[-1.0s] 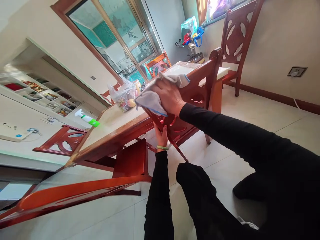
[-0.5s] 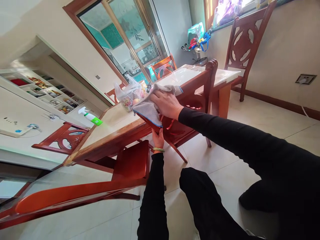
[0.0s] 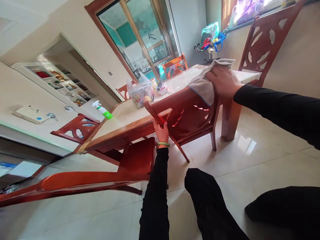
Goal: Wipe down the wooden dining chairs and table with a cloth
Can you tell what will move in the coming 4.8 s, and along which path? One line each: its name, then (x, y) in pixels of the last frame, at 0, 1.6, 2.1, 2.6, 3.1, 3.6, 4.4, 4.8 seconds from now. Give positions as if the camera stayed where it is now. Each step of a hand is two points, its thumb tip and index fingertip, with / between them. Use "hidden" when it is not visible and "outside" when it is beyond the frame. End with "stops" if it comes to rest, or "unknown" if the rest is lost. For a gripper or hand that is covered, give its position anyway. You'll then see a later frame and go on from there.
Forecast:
grey cloth with blue trim: (207, 83) hidden hidden hidden (209, 109) (199, 127) (196, 128) (197, 120)
left hand: (166, 120)/(157, 116) (139, 98)/(143, 98) (139, 99)/(143, 99) (138, 97)/(143, 98) (138, 96)/(143, 98) (138, 98)/(142, 100) (140, 96)/(143, 98) (139, 99)/(144, 101)

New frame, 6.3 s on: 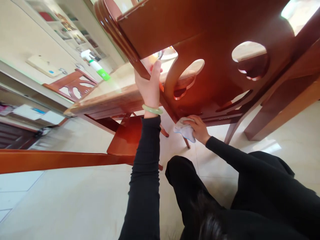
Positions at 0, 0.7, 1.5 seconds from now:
grey cloth with blue trim: (185, 129) (199, 130) (216, 128)
left hand: (150, 64)/(149, 65) (143, 65)/(139, 61) (167, 110)/(164, 108)
right hand: (192, 129)/(184, 125) (204, 131)/(198, 128) (218, 126)/(220, 123)

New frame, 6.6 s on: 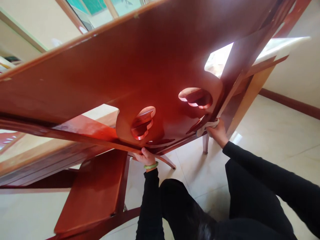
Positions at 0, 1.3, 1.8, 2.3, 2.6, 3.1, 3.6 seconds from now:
grey cloth with blue trim: (209, 126) (214, 118) (214, 120) (208, 126) (219, 121) (261, 29) (218, 108)
right hand: (206, 126)/(209, 121) (210, 119)/(212, 109) (209, 121)/(214, 111) (206, 127)/(208, 120) (219, 121)/(219, 110) (253, 30)/outside (215, 108)/(220, 92)

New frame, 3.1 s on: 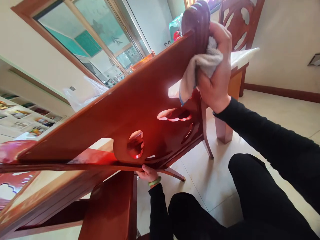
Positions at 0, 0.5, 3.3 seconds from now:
grey cloth with blue trim: (201, 68) (202, 117) (243, 69)
left hand: (143, 164)/(140, 164) (142, 166)/(141, 164) (211, 64)/(208, 72)
right hand: (196, 69)/(204, 33) (200, 118)/(201, 103) (227, 83)/(230, 67)

